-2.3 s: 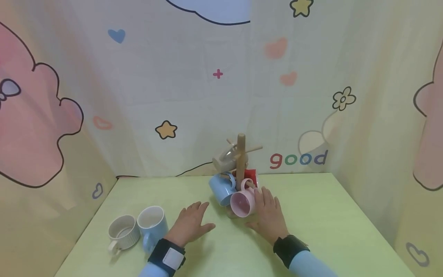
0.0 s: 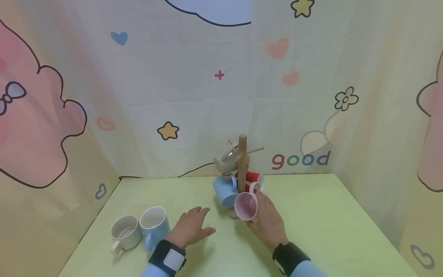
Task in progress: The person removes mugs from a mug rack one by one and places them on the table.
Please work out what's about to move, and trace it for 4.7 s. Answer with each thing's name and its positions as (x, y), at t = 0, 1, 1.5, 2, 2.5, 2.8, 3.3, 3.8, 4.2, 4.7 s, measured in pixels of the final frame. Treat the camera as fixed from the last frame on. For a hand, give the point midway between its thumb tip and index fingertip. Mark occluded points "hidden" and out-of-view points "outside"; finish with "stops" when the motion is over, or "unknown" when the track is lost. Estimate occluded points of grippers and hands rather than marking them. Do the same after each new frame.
pink mug: (248, 205) (255, 210) (250, 223) (244, 240) (241, 249) (240, 251) (241, 255) (243, 257) (243, 255) (239, 250)
left hand: (215, 214) (215, 221) (216, 218) (223, 217) (232, 229) (233, 236) (233, 242) (234, 247) (232, 247) (227, 243)
right hand: (250, 203) (255, 206) (251, 215) (244, 231) (242, 242) (242, 245) (243, 250) (244, 251) (247, 246) (246, 234)

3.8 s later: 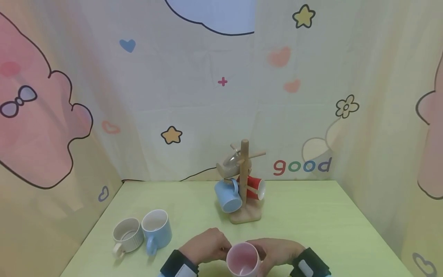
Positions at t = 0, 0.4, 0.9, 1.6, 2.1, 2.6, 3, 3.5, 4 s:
pink mug: (244, 261) (244, 259) (239, 254) (220, 227) (203, 220) (189, 220) (185, 222) (183, 223) (186, 230)
left hand: (235, 250) (233, 250) (228, 246) (211, 231) (195, 228) (187, 227) (183, 228) stops
right hand: (245, 254) (248, 250) (247, 238) (266, 226) (266, 229) (265, 239) (264, 241) stops

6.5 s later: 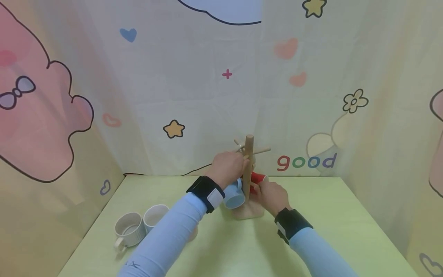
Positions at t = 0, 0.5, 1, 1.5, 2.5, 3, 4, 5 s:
left hand: (245, 164) (245, 165) (243, 167) (250, 167) (230, 150) (234, 145) (232, 150) (234, 152)
right hand: (258, 188) (257, 188) (256, 188) (260, 184) (260, 172) (253, 166) (258, 162) (260, 153)

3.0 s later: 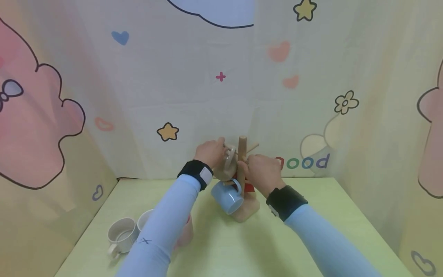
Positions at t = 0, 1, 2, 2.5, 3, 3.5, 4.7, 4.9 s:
wooden mug rack: (242, 174) (240, 172) (240, 170) (240, 170) (239, 169) (240, 167) (239, 159) (239, 159)
left hand: (228, 147) (227, 152) (229, 154) (229, 156) (229, 157) (230, 159) (232, 164) (233, 164)
right hand: (248, 168) (252, 163) (254, 155) (254, 153) (254, 151) (254, 150) stops

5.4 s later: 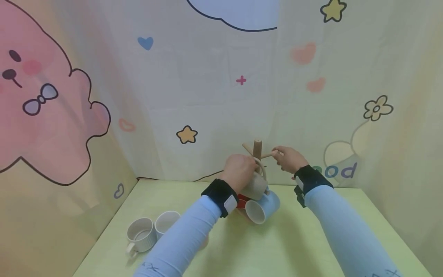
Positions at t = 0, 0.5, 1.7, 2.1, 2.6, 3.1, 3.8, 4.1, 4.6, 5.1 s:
tall beige mug: (255, 185) (255, 185) (255, 185) (250, 184) (249, 182) (250, 182) (252, 184) (253, 185) (256, 193) (262, 199)
left hand: (252, 169) (252, 172) (220, 190) (223, 198) (223, 201) (224, 202) (228, 202) (229, 201) (228, 197) (237, 192)
right hand: (271, 153) (280, 159) (269, 184) (259, 181) (258, 179) (257, 181) (257, 181) (257, 182) (257, 187) (258, 193)

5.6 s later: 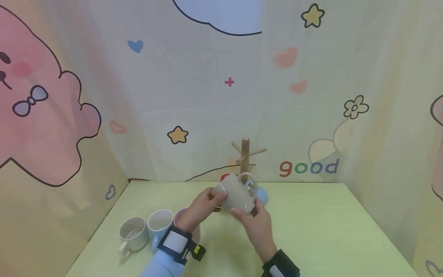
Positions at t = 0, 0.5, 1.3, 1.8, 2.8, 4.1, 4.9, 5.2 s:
tall beige mug: (235, 194) (232, 199) (224, 207) (227, 213) (227, 216) (225, 214) (217, 221) (213, 223)
left hand: (227, 188) (227, 189) (224, 194) (227, 202) (228, 204) (200, 187) (196, 190) (196, 189)
right hand: (241, 195) (239, 201) (246, 208) (244, 220) (240, 222) (230, 223) (216, 231) (211, 234)

